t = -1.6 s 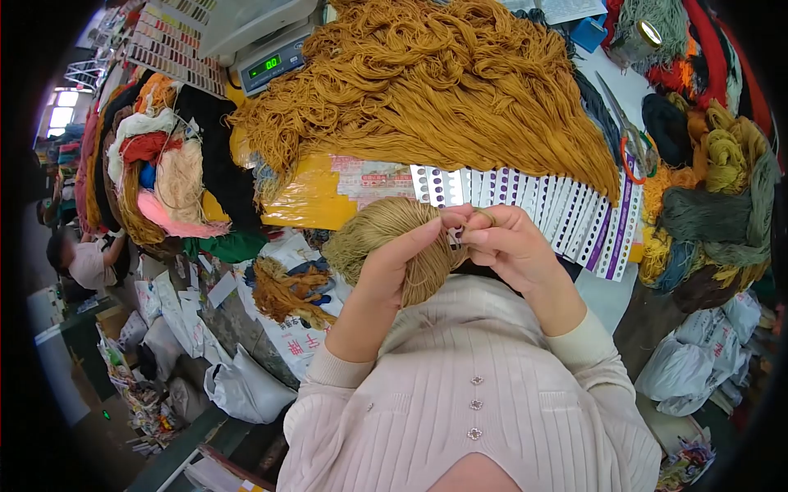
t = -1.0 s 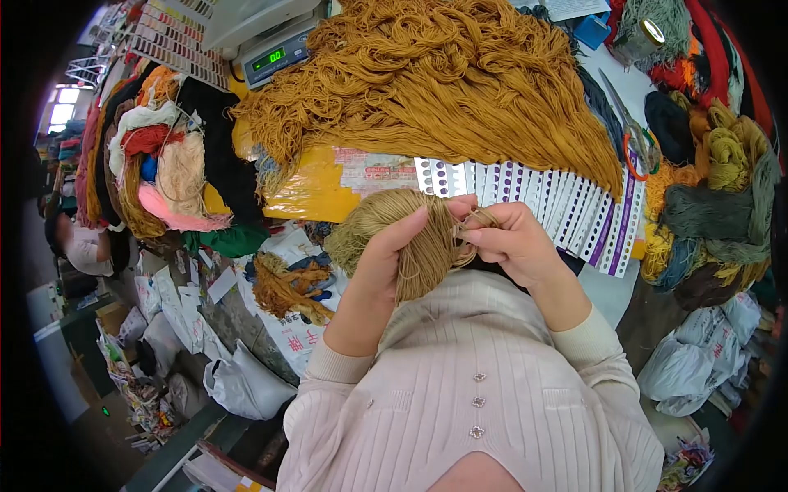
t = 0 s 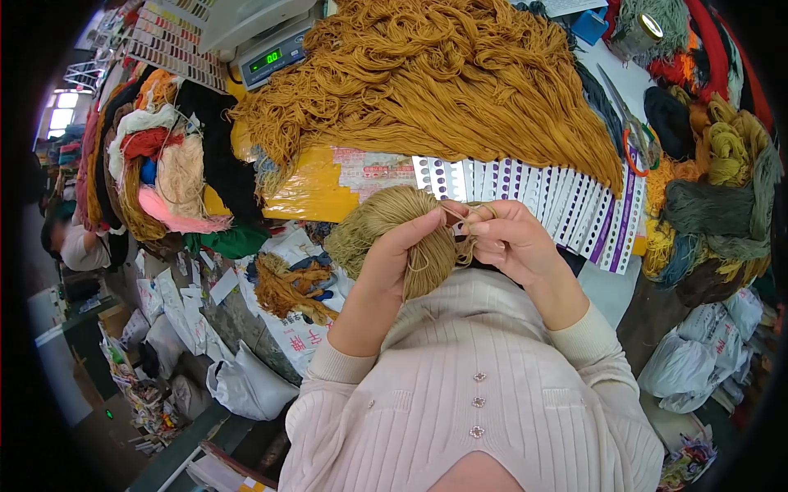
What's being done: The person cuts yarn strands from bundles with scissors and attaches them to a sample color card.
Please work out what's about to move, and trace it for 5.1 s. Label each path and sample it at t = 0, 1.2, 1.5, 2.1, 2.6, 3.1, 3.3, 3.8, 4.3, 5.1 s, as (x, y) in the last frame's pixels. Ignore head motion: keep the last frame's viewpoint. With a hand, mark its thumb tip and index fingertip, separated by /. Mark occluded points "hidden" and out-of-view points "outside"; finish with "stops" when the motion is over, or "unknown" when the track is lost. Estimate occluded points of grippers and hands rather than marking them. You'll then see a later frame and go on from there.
large olive yarn bundle: (393, 221) (395, 228) (392, 226) (392, 229) (391, 228) (381, 233) (380, 229) (278, 280) (346, 184) (358, 169)
thin bunch of olive yarn strands: hidden hidden hidden (478, 223) (474, 218) (461, 223) (462, 249) (540, 158) (530, 114) (530, 107)
left hand: (435, 211)/(457, 206) (435, 214)/(463, 208) (435, 214)/(460, 204) (435, 219)/(457, 211) (438, 224)/(451, 211) (416, 230)/(432, 221) (411, 235)/(430, 242) (222, 281)/(222, 275) (396, 166)/(402, 172) (402, 163)/(403, 174)
right hand: (479, 225)/(465, 227) (468, 232)/(458, 233) (470, 229)/(460, 229) (462, 235)/(447, 228) (470, 231)/(459, 229) (462, 231)/(453, 228) (483, 260)/(492, 267) (722, 139)/(721, 143) (433, 173)/(433, 169) (423, 181)/(424, 161)

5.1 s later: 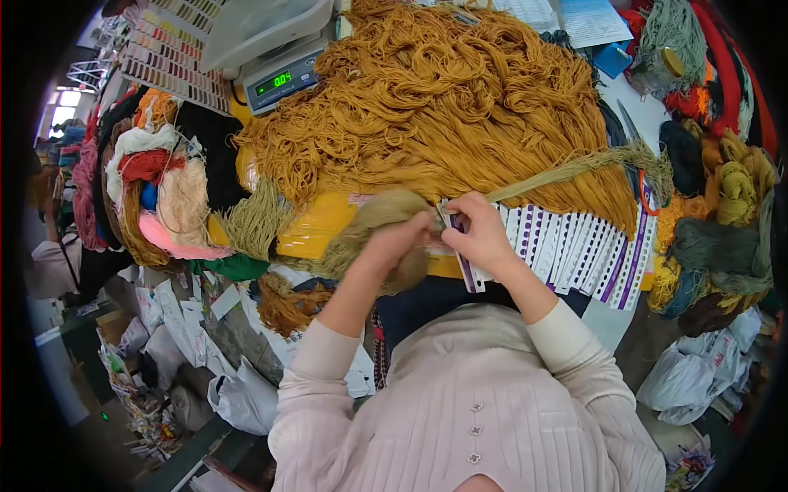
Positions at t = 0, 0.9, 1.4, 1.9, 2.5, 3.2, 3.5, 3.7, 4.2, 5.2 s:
large olive yarn bundle: (379, 216) (374, 211) (273, 243) (357, 208) (331, 312) (453, 332) (457, 327) (457, 321) (455, 319) (450, 321)
thin bunch of olive yarn strands: (566, 170) (527, 184) (327, 202) (285, 190) (283, 221) (291, 221) stops
white and purple punched sample card: (465, 248) (457, 253) (457, 258) (456, 259) (456, 267) (480, 268) stops
left hand: (425, 211)/(426, 223) (424, 208)/(430, 216) (230, 190)/(238, 187) (401, 209)/(399, 204) (299, 287)/(338, 263) (450, 315)/(496, 286) (484, 330)/(511, 296) (492, 317)/(509, 290) (483, 307)/(511, 291) (468, 301)/(496, 301)
right hand: (449, 234)/(448, 211) (456, 215)/(450, 212) (440, 223)/(437, 212) (440, 216)/(439, 203) (439, 246)/(446, 227) (513, 320)/(503, 320) (526, 319)/(515, 323) (511, 329)/(501, 327) (507, 322)/(493, 316) (531, 314)/(514, 306)

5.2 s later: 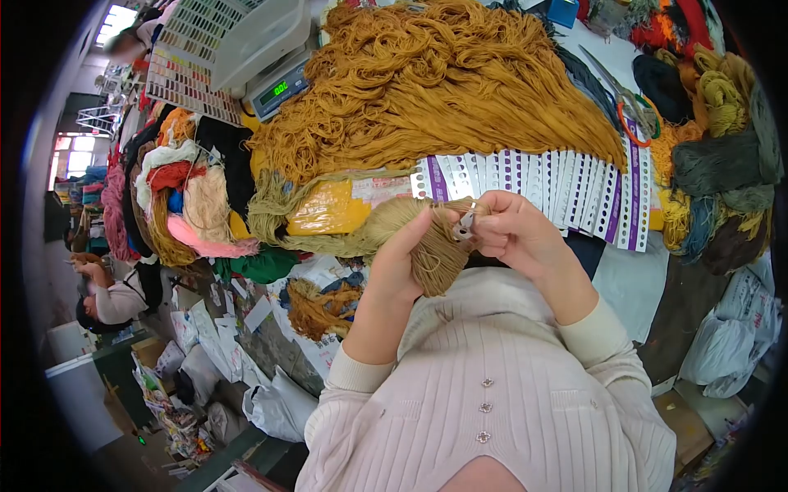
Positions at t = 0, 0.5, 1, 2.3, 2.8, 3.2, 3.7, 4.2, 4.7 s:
large olive yarn bundle: (409, 230) (408, 229) (409, 233) (403, 229) (314, 271) (313, 253) (382, 186) (377, 181) (367, 175)
thin bunch of olive yarn strands: hidden hidden (484, 202) (486, 210) (565, 186) (696, 174) (544, 117) (534, 116) (532, 122)
white and purple punched sample card: (457, 177) (457, 177) (457, 177) (457, 177) (457, 177) (457, 177) (457, 189) (441, 190) (450, 191)
left hand: (424, 211)/(453, 209) (422, 207)/(463, 207) (426, 224)/(463, 212) (417, 220)/(441, 205) (239, 245)/(241, 243) (219, 234)/(227, 221) (440, 171)/(441, 180) (431, 172)/(431, 181) (404, 164)/(404, 170)
right hand: (490, 217)/(471, 210) (474, 238)/(469, 238) (497, 207)/(474, 210) (491, 212)/(486, 217) (710, 114)/(703, 112) unknown

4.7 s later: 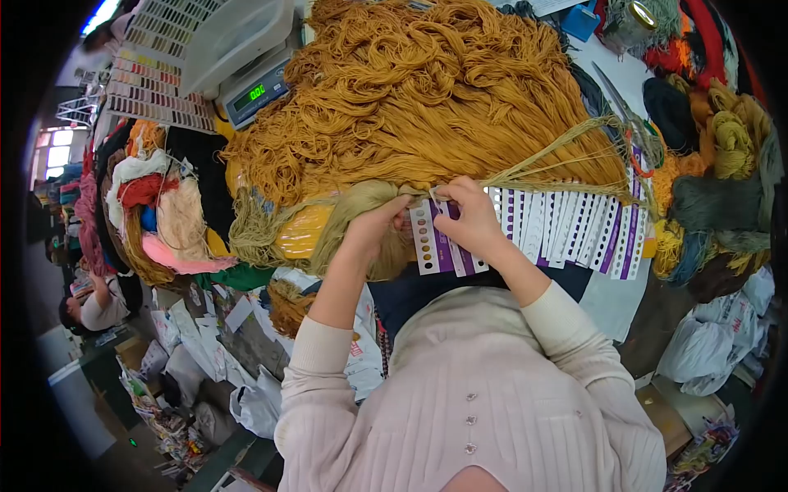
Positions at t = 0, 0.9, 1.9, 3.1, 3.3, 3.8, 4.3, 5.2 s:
large olive yarn bundle: (359, 207) (384, 204) (325, 212) (362, 213) (306, 230) (384, 278) (395, 295) (384, 295)
thin bunch of olive yarn strands: (548, 162) (536, 168) (368, 200) (292, 222) (345, 200) (301, 233) stops
white and purple punched sample card: (454, 236) (463, 245) (461, 243) (458, 239) (458, 237) (451, 216) stops
left hand: (401, 196)/(401, 202) (425, 205)/(432, 207) (341, 195)/(344, 194) (397, 205)/(389, 195) (309, 197)/(310, 187) (361, 255)/(422, 226) (401, 277)/(457, 256) (432, 279)/(459, 265)
right hand: (442, 216)/(443, 194) (435, 207)/(427, 201) (433, 205)/(432, 188) (430, 215)/(440, 185) (432, 213)/(439, 187) (447, 237)/(448, 233) (464, 279)/(454, 279) (480, 281)/(468, 285)

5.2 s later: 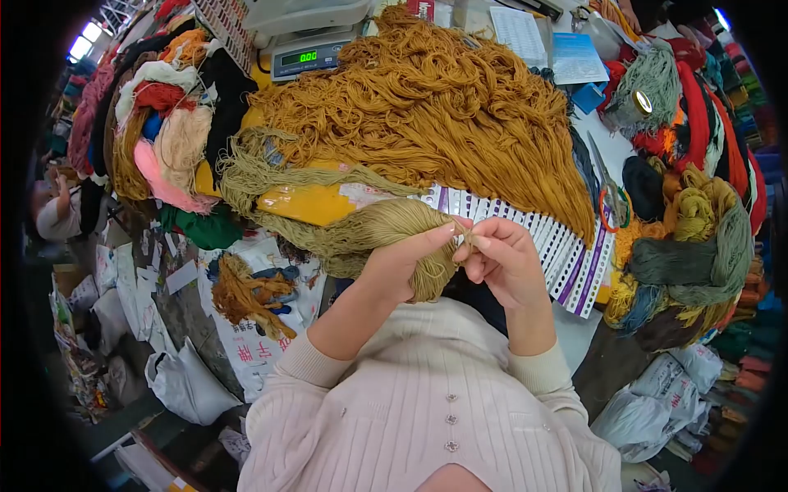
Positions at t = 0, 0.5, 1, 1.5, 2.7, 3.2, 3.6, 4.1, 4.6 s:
large olive yarn bundle: (396, 234) (395, 230) (400, 236) (409, 240) (409, 238) (408, 240) (410, 239) stops
right hand: (485, 236)/(474, 238) (474, 242)/(465, 243) (473, 246)/(462, 245) (499, 243)/(488, 242) (496, 243)/(488, 239) (477, 257)/(471, 255) (478, 255)/(470, 250) stops

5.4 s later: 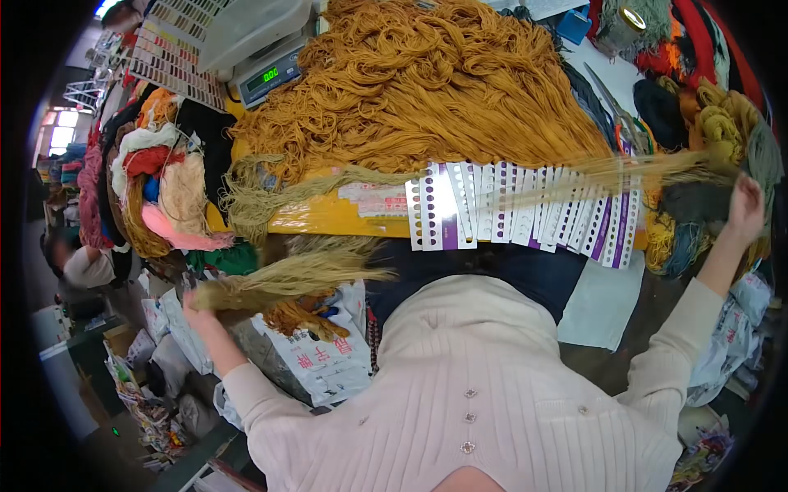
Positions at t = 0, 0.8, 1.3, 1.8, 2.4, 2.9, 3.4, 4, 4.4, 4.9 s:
large olive yarn bundle: (265, 283) (391, 180) (388, 173) (378, 173) (392, 177) (295, 200) (373, 175) (232, 263) (408, 232) (395, 246)
thin bunch of olive yarn strands: (628, 172) (562, 141) (561, 143) (556, 150) (537, 147) (351, 158) (312, 170) (318, 187) stops
white and purple punched sample card: (469, 203) (479, 197) (480, 201) (471, 205) (474, 207) (471, 217) (468, 217) (464, 217) (463, 187) (463, 187)
left hand: (195, 278)/(198, 270) (440, 184)/(437, 198) (428, 174)/(430, 181) (400, 165)/(413, 163) (432, 170)/(436, 175) (271, 136)/(272, 147) (420, 178)/(420, 174) (183, 210)/(203, 198) (395, 198)/(443, 185) (410, 223)/(452, 203)
right hand: (746, 179)/(746, 175) (460, 188)/(465, 171) (456, 188)/(457, 169) (451, 183)/(458, 172) (463, 177)/(454, 173) (449, 183)/(442, 176) (453, 172)/(447, 166) (444, 172)/(444, 149) (446, 220)/(441, 223) (471, 229)/(458, 230)

